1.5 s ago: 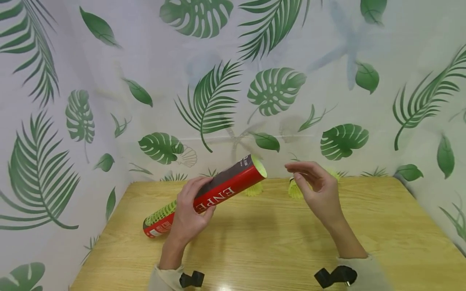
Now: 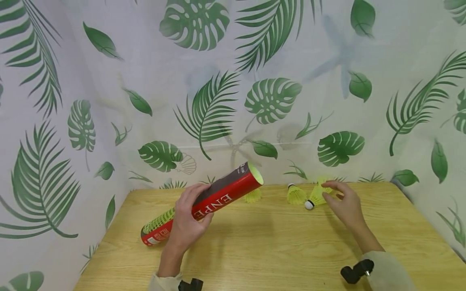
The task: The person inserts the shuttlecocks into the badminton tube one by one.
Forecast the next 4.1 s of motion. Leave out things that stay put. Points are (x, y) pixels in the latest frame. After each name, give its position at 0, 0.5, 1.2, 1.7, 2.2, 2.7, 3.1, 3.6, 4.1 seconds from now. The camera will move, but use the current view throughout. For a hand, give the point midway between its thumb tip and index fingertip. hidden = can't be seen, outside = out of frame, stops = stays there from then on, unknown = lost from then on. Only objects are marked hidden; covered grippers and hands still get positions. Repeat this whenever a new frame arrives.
yellow shuttlecock: (315, 198) (315, 198) (315, 198) (313, 193) (308, 183) (305, 178) (301, 176) (296, 175) (288, 175)
right hand: (322, 185) (321, 189) (323, 190) (322, 185) (321, 179) (320, 174) (315, 173) (311, 173) (302, 173)

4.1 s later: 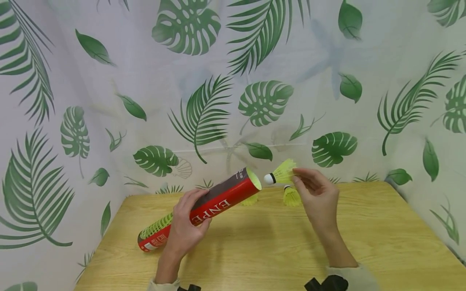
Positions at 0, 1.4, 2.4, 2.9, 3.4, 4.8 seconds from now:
yellow shuttlecock: (281, 174) (257, 175) (253, 176) (252, 176) hidden hidden
right hand: (296, 173) (269, 180) (262, 184) (259, 183) (268, 182) (313, 177)

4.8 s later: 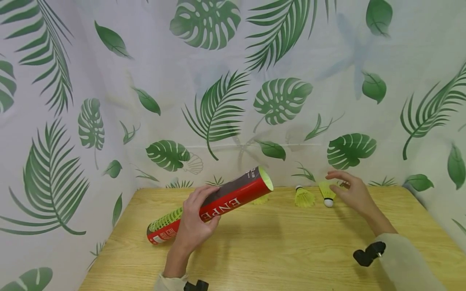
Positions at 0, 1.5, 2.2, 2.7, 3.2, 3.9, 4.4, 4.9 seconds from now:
yellow shuttlecock: (328, 192) (330, 197) (328, 191) (327, 182) (329, 176) (319, 172) (303, 176) (292, 180)
left hand: (229, 197) (230, 198) (230, 198) (230, 198) (231, 199) (234, 200) (236, 200) (237, 202)
right hand: (327, 178) (333, 188) (333, 183) (337, 177) (337, 175) (328, 174) (315, 179) (304, 185)

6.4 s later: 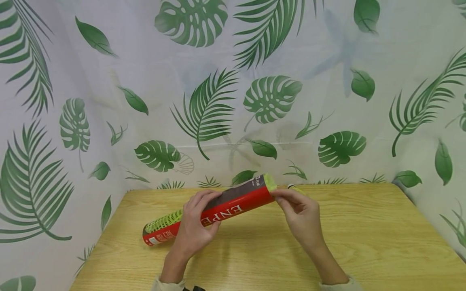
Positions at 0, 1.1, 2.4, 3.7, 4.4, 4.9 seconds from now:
yellow shuttlecock: (291, 188) (291, 188) (291, 188) (293, 191) (301, 185) (304, 177)
right hand: (278, 192) (281, 188) (297, 187) (303, 185) (313, 182) (317, 177)

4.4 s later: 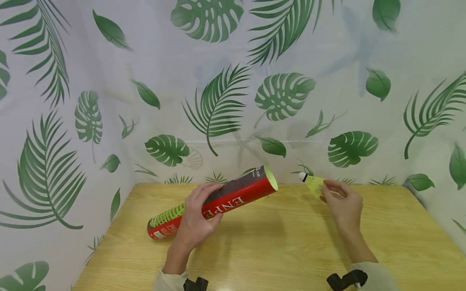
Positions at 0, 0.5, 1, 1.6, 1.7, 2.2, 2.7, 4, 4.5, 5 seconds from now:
yellow shuttlecock: (313, 184) (316, 176) (306, 171) (290, 173) (288, 174) (282, 177) (279, 175) (275, 177) (272, 177) hidden
right hand: (322, 181) (328, 176) (323, 173) (306, 176) (304, 176) (295, 181) (290, 180) (282, 187) (280, 187) (282, 182)

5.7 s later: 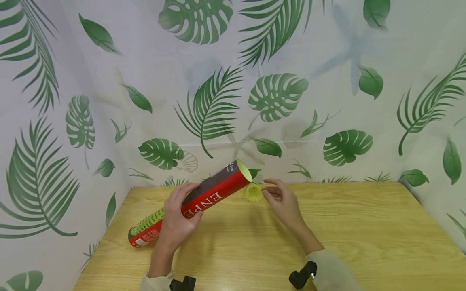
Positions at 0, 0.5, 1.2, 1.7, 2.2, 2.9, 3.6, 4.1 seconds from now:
red badminton tube: (191, 204) (188, 204) (187, 206) (188, 206) (190, 204) (194, 207) (199, 208) (202, 207)
yellow shuttlecock: (254, 192) (254, 192) (253, 192) (256, 191) (264, 190) (277, 188) (290, 179) (281, 174)
left hand: (212, 194) (208, 194) (208, 196) (209, 195) (212, 193) (216, 195) (221, 197) (224, 198)
right hand: (268, 183) (261, 183) (259, 183) (262, 184) (273, 187) (290, 183) (304, 176) (297, 174)

